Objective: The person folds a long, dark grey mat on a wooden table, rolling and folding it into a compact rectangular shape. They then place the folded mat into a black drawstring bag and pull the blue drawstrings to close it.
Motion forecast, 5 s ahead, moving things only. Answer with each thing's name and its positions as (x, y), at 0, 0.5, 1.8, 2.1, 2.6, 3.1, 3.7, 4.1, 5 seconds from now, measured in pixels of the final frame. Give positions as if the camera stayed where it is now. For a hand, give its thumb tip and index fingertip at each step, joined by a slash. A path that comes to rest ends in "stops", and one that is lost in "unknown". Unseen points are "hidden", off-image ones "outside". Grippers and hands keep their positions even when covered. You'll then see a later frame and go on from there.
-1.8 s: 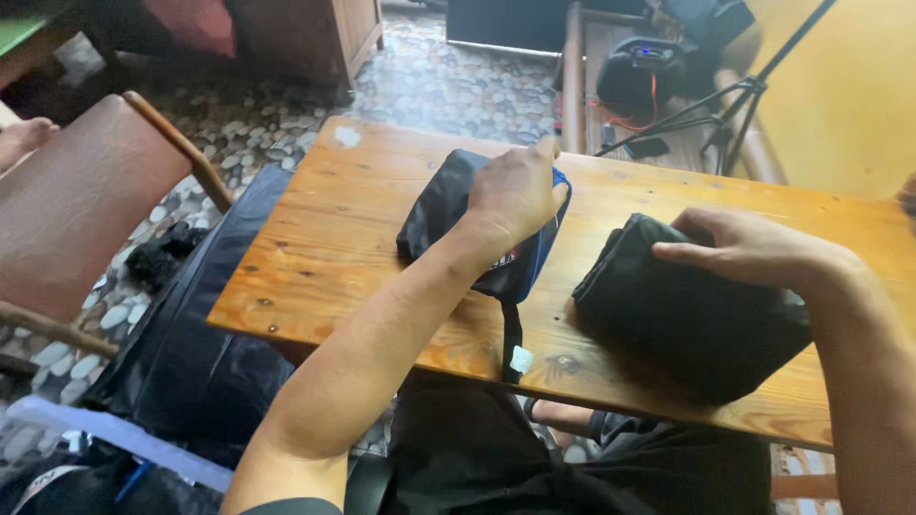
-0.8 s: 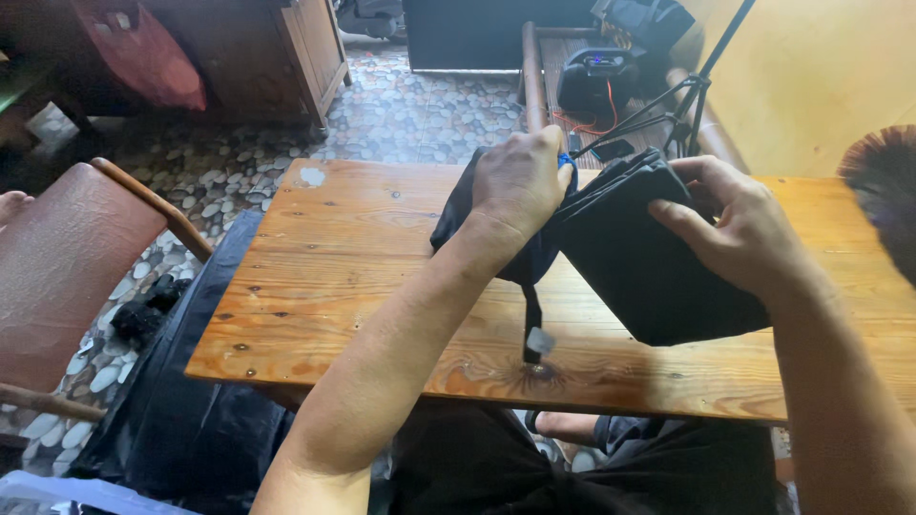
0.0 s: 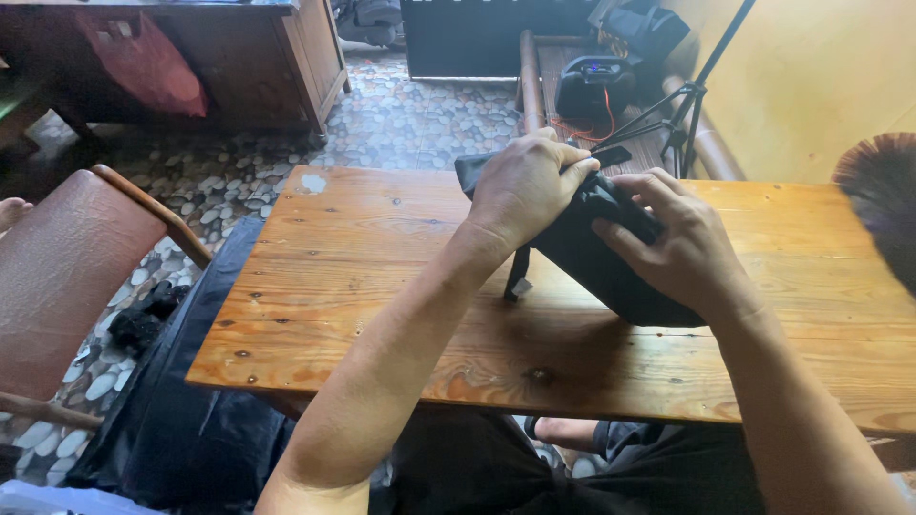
black pouch bag with blue zipper: (508, 193) (505, 176) (481, 196) (491, 183) (503, 173) (513, 156) (555, 104) (561, 103) (562, 116)
folded dark grey mat: (618, 255) (615, 252) (613, 261) (615, 262) (619, 265) (614, 265) (592, 250) (591, 255) (595, 271)
left hand: (589, 161)/(593, 156) (590, 166)/(598, 163) (567, 175)/(562, 180) (575, 191)/(569, 196) (561, 207)/(572, 197) (574, 210)/(568, 205) (563, 195)/(522, 156) (556, 212)/(533, 162) (575, 240)/(556, 196)
right hand: (599, 227)/(605, 185) (587, 228)/(588, 180) (574, 246)/(569, 200) (574, 245)/(574, 186) (578, 236)/(576, 178) (586, 224)/(591, 170) (613, 216)/(645, 174) (620, 216)/(650, 174) (628, 218)/(663, 170)

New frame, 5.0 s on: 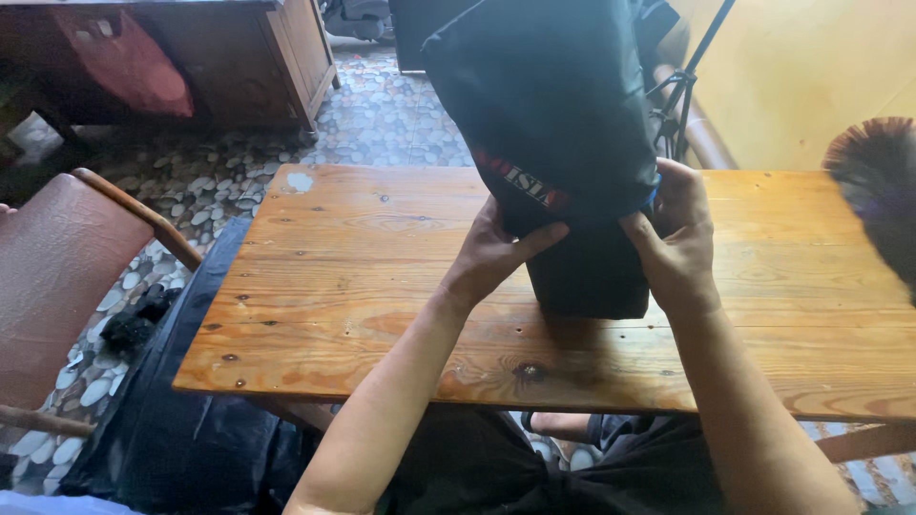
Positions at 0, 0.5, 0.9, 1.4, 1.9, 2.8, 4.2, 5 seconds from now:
black pouch bag with blue zipper: (547, 107) (576, 124) (600, 145) (572, 218) (564, 232) (562, 238) (558, 236) (558, 223)
folded dark grey mat: (584, 265) (569, 278) (565, 289) hidden hidden hidden hidden hidden
left hand: (563, 233)/(543, 189) (569, 242)/(536, 203) (573, 255)/(544, 208) (538, 291)/(520, 241) (532, 289)/(510, 255) (549, 262)/(514, 231) (552, 259)/(518, 229) (545, 256)/(524, 238)
right hand: (617, 210)/(651, 160) (638, 233)/(633, 196) (603, 255)/(614, 210) (578, 298)/(585, 253) (575, 278)/(588, 236) (627, 218)/(611, 189) (576, 268)/(593, 228) (563, 266)/(580, 231)

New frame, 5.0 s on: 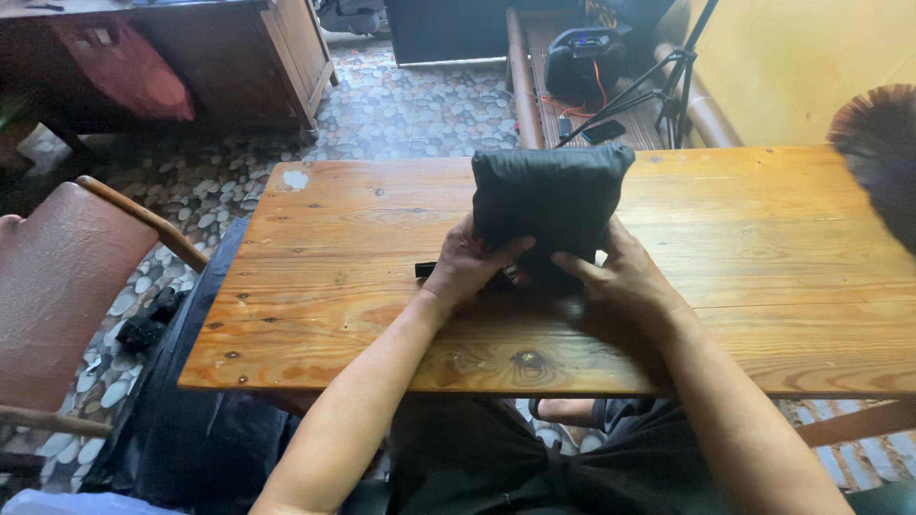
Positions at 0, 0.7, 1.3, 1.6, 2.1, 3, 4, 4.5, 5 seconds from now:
black pouch bag with blue zipper: (547, 212) (515, 167) (588, 225) (577, 260) (557, 271) (551, 269) (559, 271) (558, 270) (551, 269)
left hand: (536, 246)/(514, 228) (517, 181)/(498, 186) (565, 248)/(546, 199) (580, 210)/(582, 189) (528, 209)/(525, 221) (524, 207)/(522, 213) (527, 228)/(524, 211) (533, 226)/(516, 227) (526, 227)/(516, 223)
right hand: (554, 255)/(570, 219) (565, 212)/(580, 191) (600, 206)/(596, 177) (583, 232)/(561, 185) (562, 242)/(544, 199) (555, 219)/(564, 212) (556, 213)/(556, 202) (557, 214)/(557, 205) (551, 244)/(545, 212)

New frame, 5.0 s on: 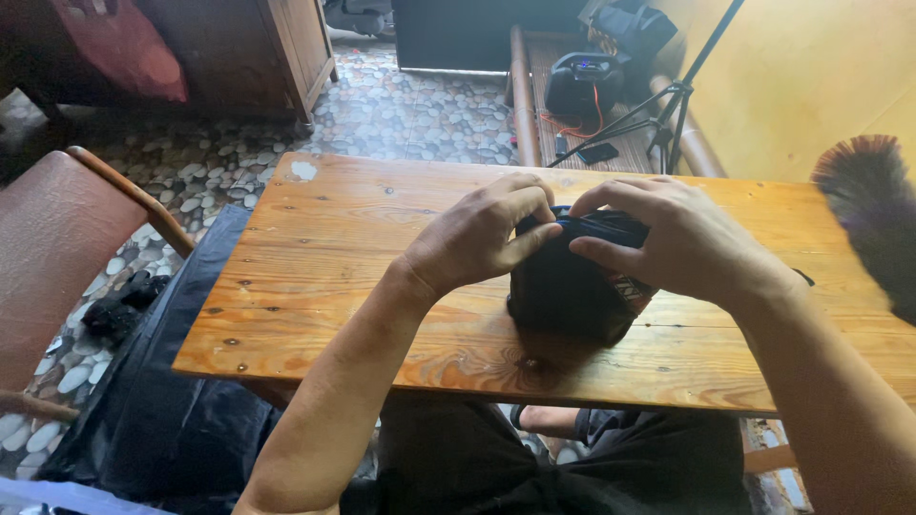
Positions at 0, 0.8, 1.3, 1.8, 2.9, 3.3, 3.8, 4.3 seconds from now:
left hand: (557, 232)/(547, 227) (558, 235)/(552, 226) (556, 233)/(557, 202) (564, 236)/(559, 227) (562, 234)/(555, 229) stops
right hand: (579, 250)/(573, 220) (572, 252)/(570, 233) (574, 241)/(569, 225) (583, 252)/(575, 221) (635, 250)/(640, 224) (643, 265)/(641, 263) (646, 257)/(649, 240) (644, 266)/(643, 265)

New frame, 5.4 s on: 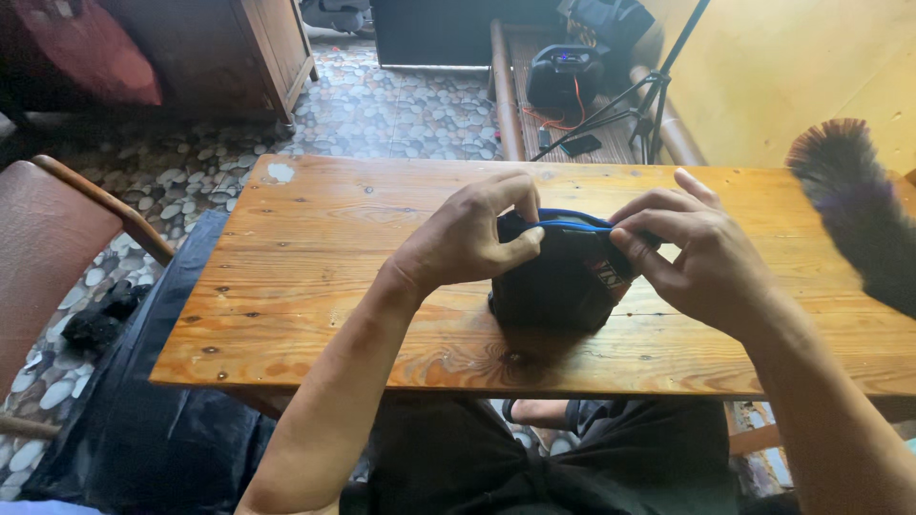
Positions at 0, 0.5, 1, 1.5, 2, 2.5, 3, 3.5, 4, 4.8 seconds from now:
left hand: (534, 235)/(526, 228) (588, 244)/(566, 222) (588, 239)/(570, 235) (585, 245)/(565, 237) (574, 239)/(576, 220) (578, 234)/(580, 214) (577, 231)/(580, 214) (565, 236)/(557, 187) (548, 239)/(538, 219) (540, 230)/(543, 213)
right hand: (616, 241)/(618, 248) (619, 239)/(618, 248) (618, 238)/(617, 245) (615, 242)/(616, 214) (601, 235)/(605, 218) (605, 237)/(606, 217) (587, 236)/(585, 215) (587, 238)/(583, 216) (587, 236)/(581, 219) (563, 236)/(555, 211)

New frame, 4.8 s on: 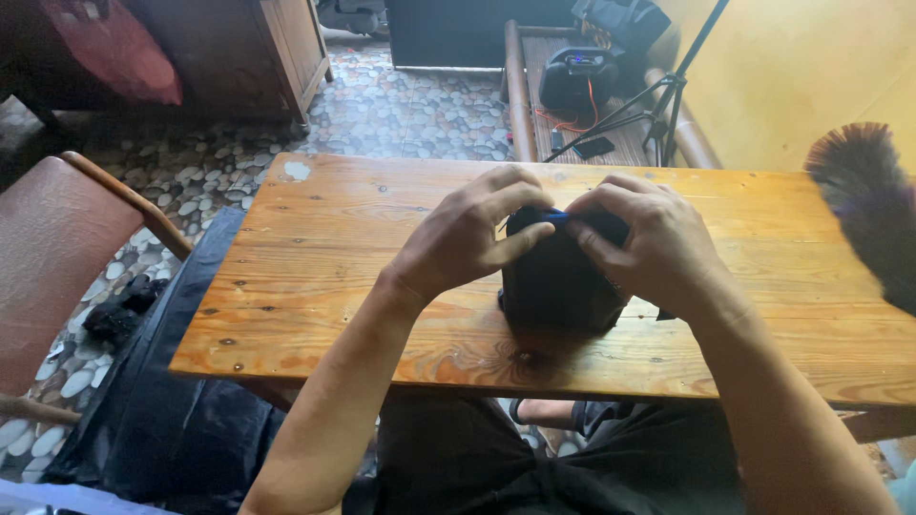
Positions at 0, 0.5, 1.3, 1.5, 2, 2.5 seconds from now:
left hand: (551, 228)/(555, 210) (547, 230)/(542, 220) (544, 225)/(536, 204) (543, 221)/(537, 206) (542, 218)/(538, 208) (527, 233)/(527, 219)
right hand: (574, 234)/(568, 209) (574, 231)/(568, 206) (559, 225)/(556, 209) (560, 223)/(558, 209) (557, 216)/(567, 190) (504, 239)/(507, 228)

